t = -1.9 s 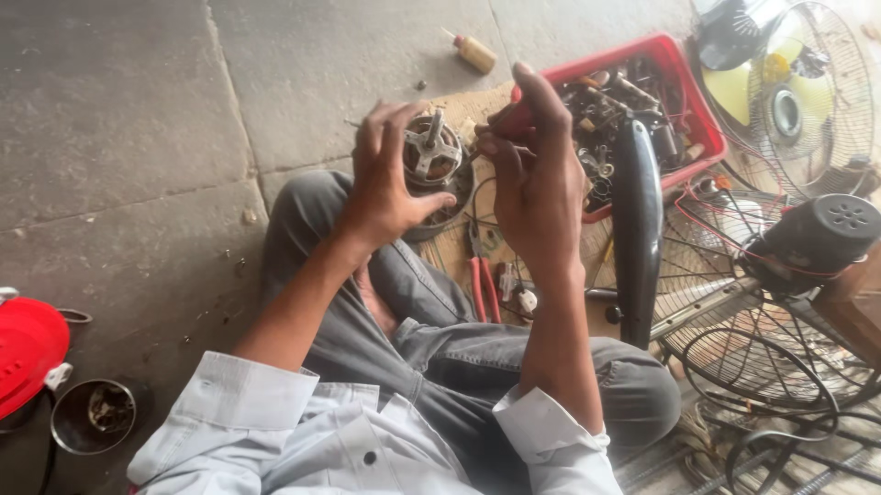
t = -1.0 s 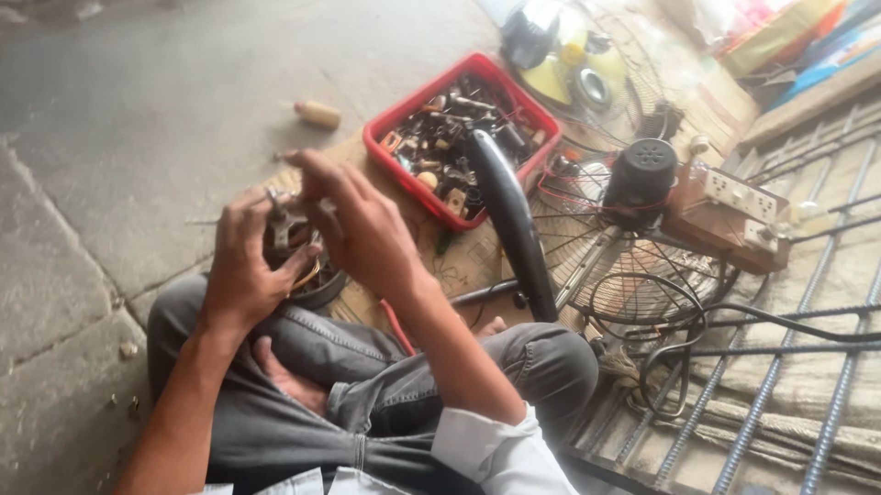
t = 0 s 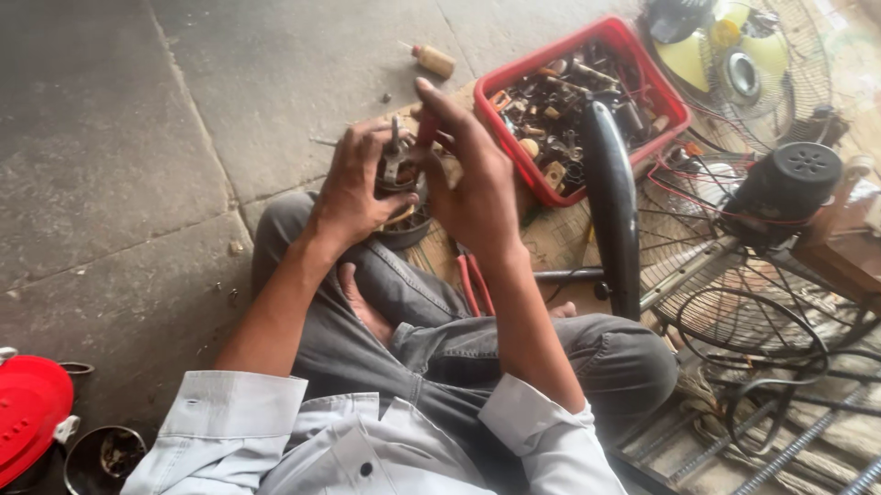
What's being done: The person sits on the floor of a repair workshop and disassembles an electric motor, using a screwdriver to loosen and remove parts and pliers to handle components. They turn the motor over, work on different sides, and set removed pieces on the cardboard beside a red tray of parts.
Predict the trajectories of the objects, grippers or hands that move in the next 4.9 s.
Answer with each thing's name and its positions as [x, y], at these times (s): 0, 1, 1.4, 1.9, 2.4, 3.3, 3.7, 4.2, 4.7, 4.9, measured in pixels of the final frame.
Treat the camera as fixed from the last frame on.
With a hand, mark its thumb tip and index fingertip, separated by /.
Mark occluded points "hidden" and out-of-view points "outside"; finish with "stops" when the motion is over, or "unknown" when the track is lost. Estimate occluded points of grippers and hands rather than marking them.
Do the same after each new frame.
electric fan motor: [396, 168] [379, 135] [353, 116] [337, 105] [338, 103] [320, 89] [325, 94] [327, 91] [331, 93] [336, 99]
red-handled screwdriver: [425, 132] [479, 31] outside [299, 9] outside outside [318, 15] [333, 25] [316, 28] [270, 6]
left hand: [419, 200]/[400, 131] [387, 174]/[379, 109] [362, 152]/[350, 81] [342, 126]/[331, 75] [341, 124]/[333, 77] [326, 108]/[314, 61] [330, 111]/[319, 67] [332, 107]/[320, 70] [337, 108]/[323, 68] [339, 119]/[331, 71]
right hand: [427, 151]/[433, 91] [491, 21]/outside [374, 1]/outside [302, 18]/[300, 12] [278, 0]/outside [266, 9]/outside [308, 14]/[333, 28] [334, 9]/[348, 23] [321, 15]/[323, 26] [259, 9]/[272, 25]

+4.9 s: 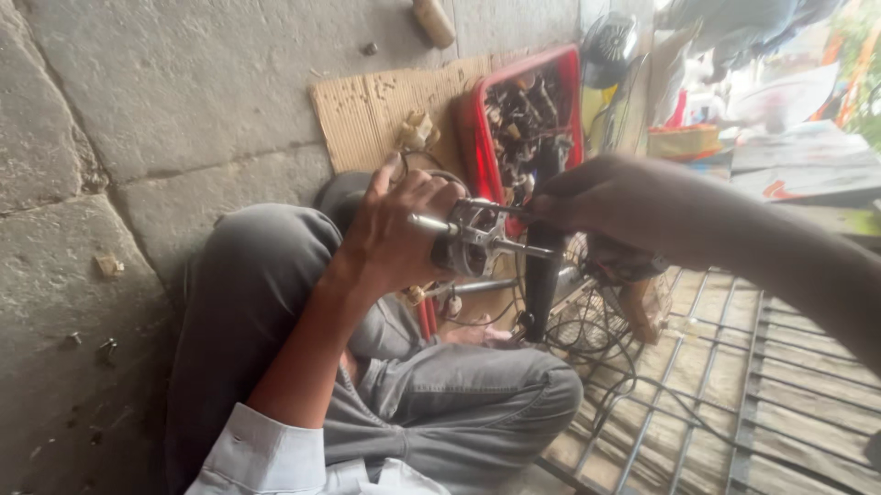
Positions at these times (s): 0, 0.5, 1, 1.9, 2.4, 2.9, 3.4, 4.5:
red-handled screwdriver: [531, 213] [528, 216] [526, 211] [524, 221] [513, 209] [659, 163] [609, 297] [572, 296]
left hand: [475, 268]/[460, 191] [473, 266]/[456, 196] [468, 261]/[466, 190] [471, 268]/[479, 191] [464, 264]/[469, 186] [462, 268]/[481, 180] [466, 281]/[484, 197] [469, 276]/[479, 192]
right hand: [528, 222]/[500, 208] [552, 238]/[531, 207] [557, 243]/[526, 221] [548, 220]/[538, 245] [544, 227]/[542, 216] [654, 187]/[675, 149] [606, 297]/[653, 280] [556, 317]/[576, 301]

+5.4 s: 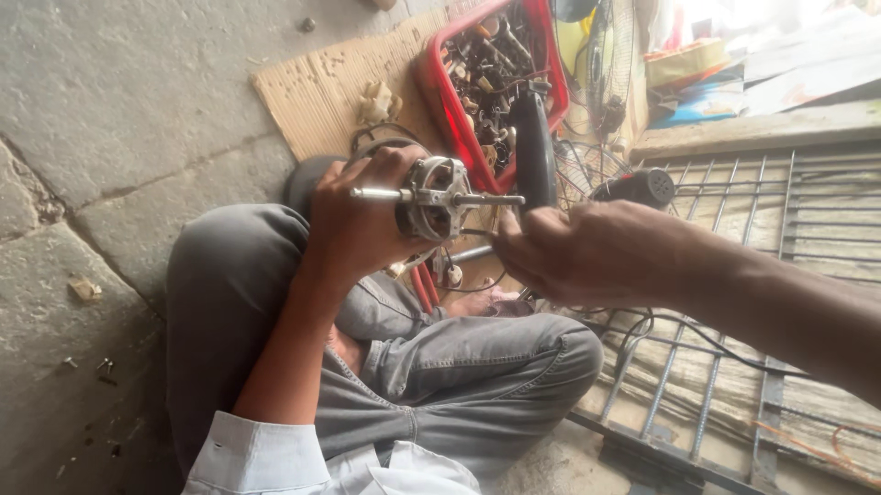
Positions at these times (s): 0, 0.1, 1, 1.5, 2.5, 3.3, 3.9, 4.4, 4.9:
electric fan motor: [432, 199] [434, 198] [458, 208] [464, 211] [509, 240] [498, 239] [488, 229] [462, 216] [465, 218]
red-handled screwdriver: [496, 235] [501, 232] [576, 194] [556, 228] [602, 259] [581, 257] [605, 253] [623, 250] [598, 233]
left hand: [453, 233]/[421, 151] [460, 230]/[423, 150] [466, 251]/[458, 173] [476, 250]/[456, 160] [517, 251]/[528, 182] [513, 249]/[516, 184] [506, 243]/[501, 179] [479, 228]/[471, 164] [483, 219]/[484, 159]
right hand: [541, 241]/[492, 234] [540, 245]/[501, 226] [583, 200]/[592, 196] [559, 249]/[558, 229] [599, 268]/[604, 247] [578, 267]/[581, 251] [594, 233]/[596, 228] [639, 242]/[618, 250] [603, 237]/[588, 243]

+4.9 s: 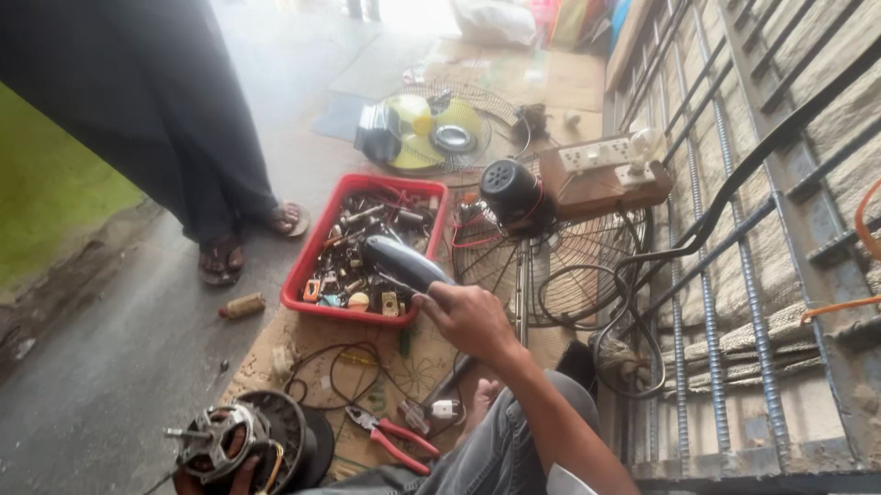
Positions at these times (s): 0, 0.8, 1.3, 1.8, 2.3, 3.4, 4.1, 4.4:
electric fan motor: [220, 443] [225, 445] [223, 444] [223, 443] [220, 443] [214, 440] [206, 432] [199, 432]
red-handled screwdriver: [420, 296] [424, 297] [427, 301] [425, 299] [409, 298] [365, 304] [117, 398] [112, 399]
left hand: [262, 418]/[190, 396] [266, 432]/[194, 409] [268, 432]/[194, 408] [267, 432]/[192, 409] [259, 447]/[185, 411] [244, 447]/[177, 409] [239, 452]/[178, 422] [225, 452]/[172, 419]
right hand: [417, 298]/[436, 306] [417, 302]/[433, 305] [417, 306]/[432, 304] [425, 311]/[424, 297] [401, 313]/[404, 273] [366, 313]/[363, 277] [129, 395]/[97, 360] [126, 397]/[88, 367]

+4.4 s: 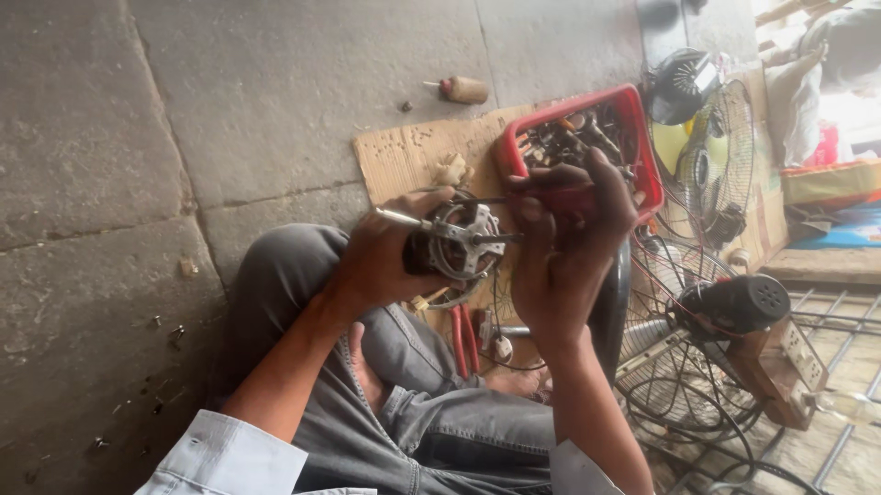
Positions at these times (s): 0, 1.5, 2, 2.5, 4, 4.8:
electric fan motor: [457, 241] hidden hidden hidden [397, 232] [428, 223]
red-handled screwdriver: [540, 199] hidden hidden hidden hidden [454, 182]
right hand: [537, 204]/[591, 165] [505, 132]/[620, 67] [520, 147]/[606, 90] [515, 192]/[589, 134] [457, 157]/[514, 104] [506, 177]/[470, 169]

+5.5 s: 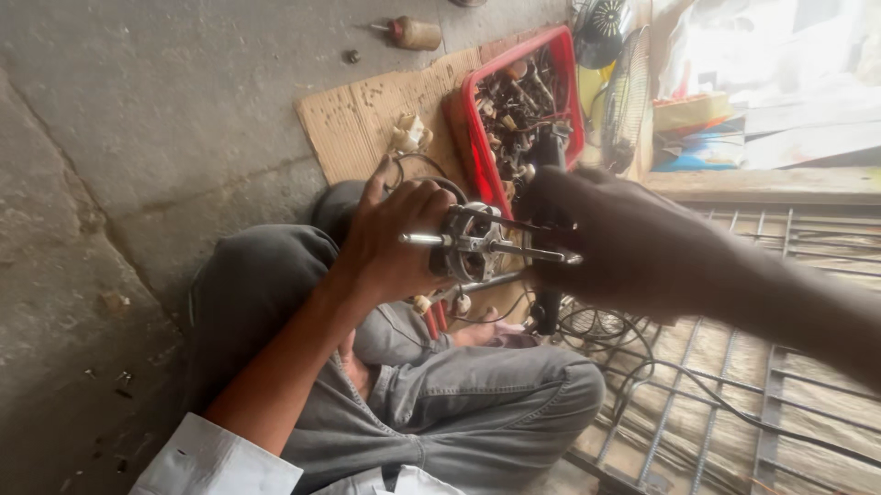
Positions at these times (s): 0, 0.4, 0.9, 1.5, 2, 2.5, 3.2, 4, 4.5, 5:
red-handled screwdriver: [540, 228] [524, 218] [516, 215] [523, 223] [541, 232] [548, 229] [521, 225] [522, 231] [583, 247] [621, 326]
left hand: [464, 267]/[449, 204] [473, 269]/[454, 201] [472, 268]/[453, 205] [473, 271]/[451, 207] [474, 270]/[455, 208] [482, 272]/[455, 210] [481, 277]/[459, 215] [481, 261]/[460, 215] [492, 292]/[472, 212] [478, 295]/[477, 223]
right hand: [517, 239]/[512, 219] [550, 230]/[543, 227] [562, 236]/[533, 196] [562, 260]/[524, 241] [554, 255]/[538, 233] [527, 245]/[519, 233] [531, 235]/[522, 227] [562, 251]/[538, 235] [585, 257]/[591, 232] [622, 322]/[681, 323]

